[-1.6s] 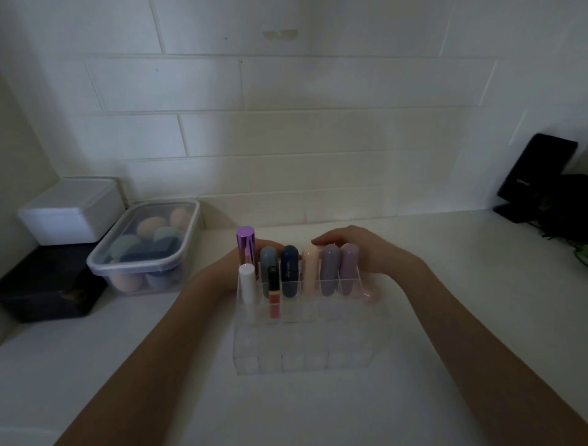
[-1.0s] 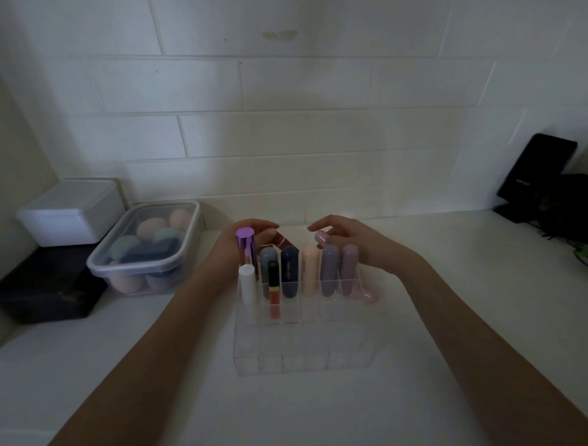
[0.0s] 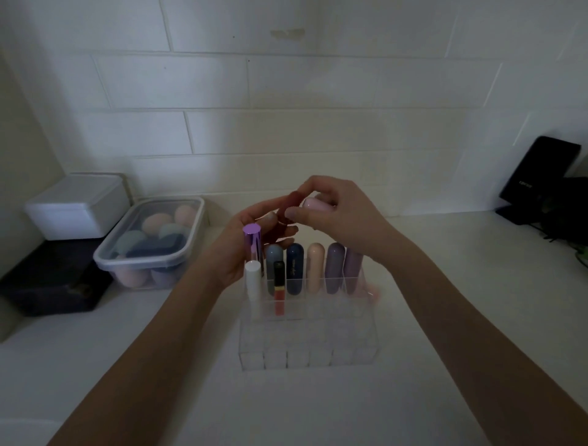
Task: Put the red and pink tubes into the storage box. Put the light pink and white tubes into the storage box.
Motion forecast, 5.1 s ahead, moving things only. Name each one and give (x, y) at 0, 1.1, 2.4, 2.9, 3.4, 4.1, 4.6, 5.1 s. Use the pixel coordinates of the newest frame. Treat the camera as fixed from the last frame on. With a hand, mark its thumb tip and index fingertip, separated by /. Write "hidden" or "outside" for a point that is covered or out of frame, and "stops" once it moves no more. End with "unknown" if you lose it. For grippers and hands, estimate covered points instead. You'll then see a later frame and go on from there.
dark red lipstick tube: (290, 206) (295, 289) (303, 300) stops
coral pink gradient tube: (372, 292) (372, 292) hidden (328, 219) (337, 195) (317, 292) hidden hidden
light pink tube: (318, 205) (312, 261) (304, 237) (268, 218) (247, 226) (226, 254) (230, 326) (264, 352)
rounded white lip balm tube: hidden hidden hidden hidden (244, 257) (229, 287) (225, 371) (228, 388)
left hand: (285, 216)/(298, 202) (278, 222)/(294, 221) (303, 236)/(305, 230) (263, 202)/(281, 205) (243, 208)/(266, 214) (222, 227)/(238, 247) (220, 287)/(238, 305) (252, 342)/(273, 295)
right hand: (283, 209)/(290, 204) (285, 281)/(302, 271) (307, 224)/(295, 248) (326, 203)/(309, 196) (322, 192)/(329, 187) (315, 294)/(331, 295) (304, 301)/(295, 269) (288, 301)/(286, 287)

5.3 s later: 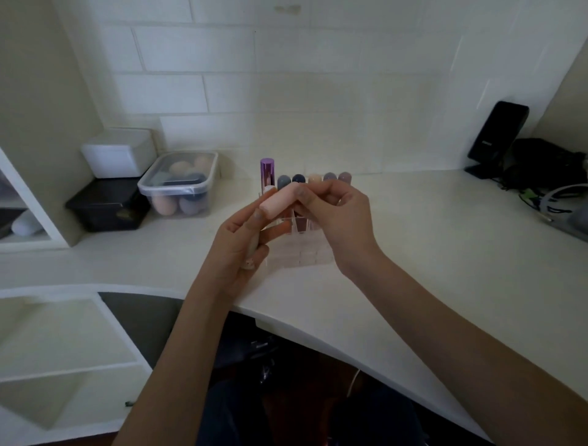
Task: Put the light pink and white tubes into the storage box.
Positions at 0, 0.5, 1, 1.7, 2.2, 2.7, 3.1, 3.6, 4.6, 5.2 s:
light pink tube: (280, 201) (281, 215) (331, 186) (333, 206) stops
rounded white lip balm tube: (251, 250) (250, 246) (241, 238) (241, 222) (249, 237) (253, 251) (255, 248) (245, 248) (349, 190) (345, 211)
left hand: (268, 209)/(279, 190) (258, 203)/(271, 211) (236, 214)/(259, 205) (249, 205)/(244, 190) (249, 206)/(274, 207) (240, 197)/(275, 204) (234, 195)/(274, 212) (227, 195)/(268, 211) (242, 207)/(262, 209) (296, 226)/(264, 194)
right hand: (296, 192)/(300, 192) (278, 227)/(277, 205) (331, 183)/(340, 175) (333, 197)/(336, 195) (282, 195)/(275, 179) (267, 209)/(278, 183) (260, 235)/(266, 230) (236, 281)/(242, 223) (343, 196)/(354, 176) (346, 238)/(340, 214)

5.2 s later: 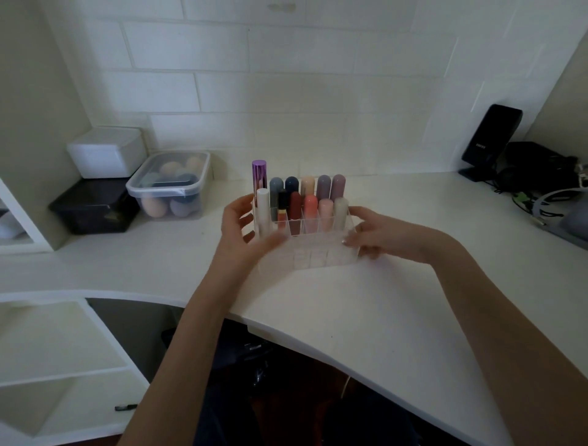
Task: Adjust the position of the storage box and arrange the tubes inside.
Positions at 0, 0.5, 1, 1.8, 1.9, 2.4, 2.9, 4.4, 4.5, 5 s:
clear acrylic lipstick organizer: (306, 239) (284, 217) (257, 183) (236, 159) (242, 162) (237, 161) stops
left hand: (289, 231)/(257, 197) (269, 233)/(238, 203) (241, 215)/(250, 203) (232, 207)/(238, 191) (231, 209)/(238, 193) (231, 198)/(236, 187) (229, 196)/(237, 186) (233, 196)/(237, 178) stops
right hand: (341, 242)/(334, 217) (310, 235)/(309, 197) (280, 205)/(286, 191) (247, 141)/(246, 131) (236, 139)/(233, 128) (222, 143)/(228, 138) (222, 143)/(229, 140) (269, 120)/(275, 111) (277, 136)/(287, 123) (265, 162)/(271, 138)

